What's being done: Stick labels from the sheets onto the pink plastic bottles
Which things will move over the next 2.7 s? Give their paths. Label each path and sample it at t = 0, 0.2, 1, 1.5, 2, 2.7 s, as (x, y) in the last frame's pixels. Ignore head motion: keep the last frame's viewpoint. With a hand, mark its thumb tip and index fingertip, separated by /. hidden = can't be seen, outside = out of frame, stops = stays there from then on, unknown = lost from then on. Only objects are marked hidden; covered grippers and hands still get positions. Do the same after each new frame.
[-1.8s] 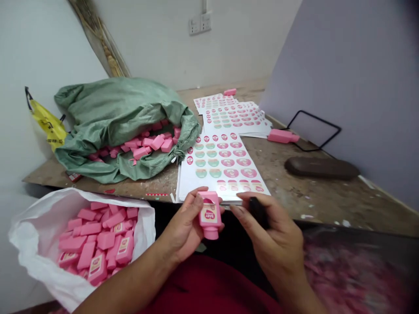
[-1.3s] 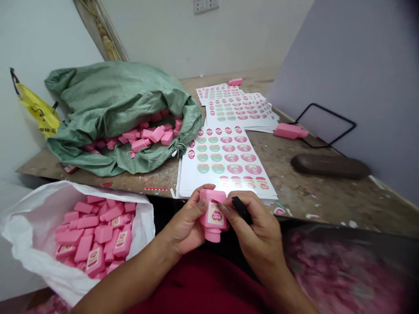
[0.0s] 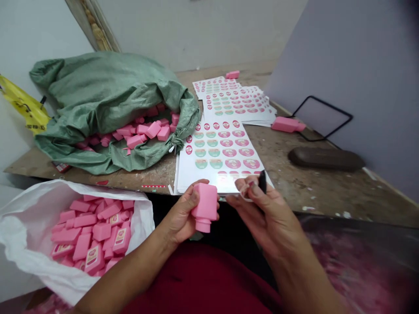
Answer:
black pen-like tool: (263, 182) (256, 191) (232, 199) (230, 198) (230, 197) (226, 198)
pink and cream label: (245, 193) (230, 199) (216, 207) (216, 206) stops
right hand: (239, 186)/(244, 192) (233, 188)/(238, 193) (217, 196)/(221, 179) (216, 196)/(221, 179) (215, 195)/(219, 178) (217, 196)/(217, 179)

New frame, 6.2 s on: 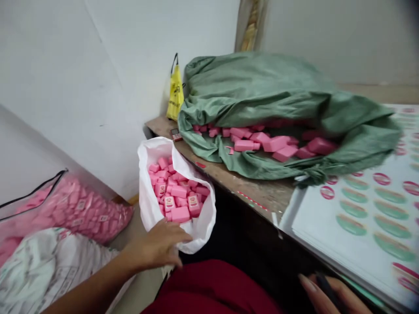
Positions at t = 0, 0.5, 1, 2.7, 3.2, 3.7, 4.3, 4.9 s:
pink plastic bottle: (276, 144) (276, 144) (276, 144) (355, 131) (396, 232) (364, 224) (375, 230) (373, 232)
black pen-like tool: hidden (329, 299) hidden hidden outside outside outside outside
white plastic bag of bottles: (175, 195) (180, 187) (218, 198) (259, 188) stops
left hand: (185, 262)/(188, 241) (179, 228)/(173, 229) (246, 212)/(252, 201) (366, 142)/(362, 118) outside outside/(408, 220) (418, 225)/(402, 220) (416, 228)/(405, 222)

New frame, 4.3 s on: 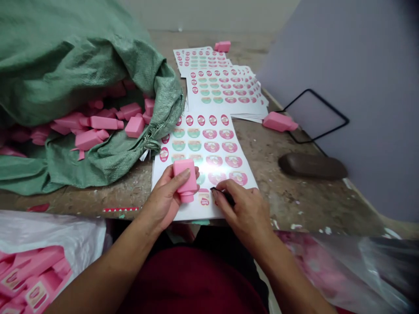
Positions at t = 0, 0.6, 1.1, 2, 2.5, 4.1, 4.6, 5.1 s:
pink plastic bottle: (185, 179) (186, 180) (185, 180) (194, 196) (195, 199) hidden hidden hidden
pink plastic bottle: (135, 126) (135, 126) (135, 126) (135, 126) (135, 126) (116, 112) (196, 174) (198, 176)
black pen-like tool: (226, 196) (225, 195) (220, 193) hidden hidden (247, 203) stops
left hand: (190, 170)/(188, 165) (190, 171)/(189, 166) (189, 170)/(188, 166) (178, 167)/(196, 171) (205, 191)/(199, 176) (127, 117)/(119, 107) (212, 170)/(203, 162) (209, 173)/(203, 164)
right hand: (217, 190)/(217, 193) (214, 190)/(216, 193) (209, 188)/(216, 192) (207, 182)/(207, 179) (211, 181)/(211, 180) (238, 200)/(233, 199) (236, 195)/(233, 197) (235, 194)/(232, 197)

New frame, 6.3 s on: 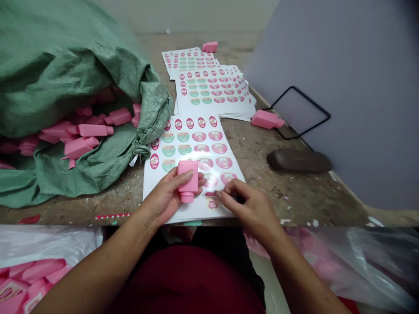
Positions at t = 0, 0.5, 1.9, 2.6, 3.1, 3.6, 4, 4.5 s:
pink plastic bottle: (188, 180) (196, 192) (51, 265) hidden hidden hidden hidden hidden
pink plastic bottle: (80, 147) (80, 147) (80, 147) (134, 158) (192, 170) (205, 186) stops
black pen-like tool: (234, 198) hidden hidden (251, 187) (249, 203) (245, 203) (245, 201) (241, 201)
pink and cream label: (212, 201) (207, 197) (78, 253) hidden hidden hidden hidden hidden
left hand: (194, 172)/(195, 168) (185, 165)/(203, 170) outside/(94, 232) unknown
right hand: (219, 191)/(229, 200) (216, 184)/(212, 175) unknown

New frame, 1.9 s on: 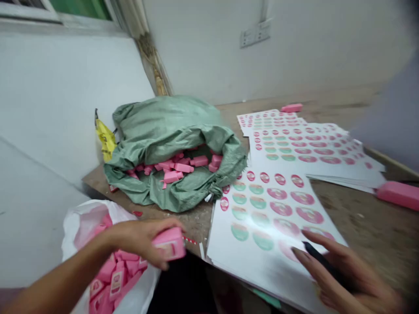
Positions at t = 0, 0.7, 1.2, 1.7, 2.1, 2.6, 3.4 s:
pink plastic bottle: (173, 177) (211, 196) (272, 227) (288, 253) (291, 255) (287, 251) (294, 271)
black pen-like tool: hidden (383, 298) outside outside outside (358, 311) hidden
pink and cream label: (327, 289) (327, 289) (327, 289) (327, 289) (327, 289) (327, 289) (313, 279)

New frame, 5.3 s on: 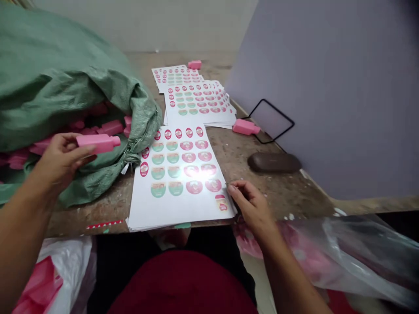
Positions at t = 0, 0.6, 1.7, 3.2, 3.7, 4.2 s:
pink plastic bottle: (98, 143) (204, 182) (206, 185) (208, 188) (199, 182) (191, 176)
black pen-like tool: hidden (241, 202) (239, 202) (240, 203) (262, 224) (308, 268)
left hand: (93, 147)/(86, 141) (202, 171)/(204, 170) (217, 181)/(214, 175) (218, 183)/(217, 175) unknown
right hand: (228, 186)/(228, 189) (231, 199)/(229, 200) (231, 196)/(230, 198) (232, 196)/(229, 196) (220, 215)/(219, 198) (313, 313)/(262, 247)

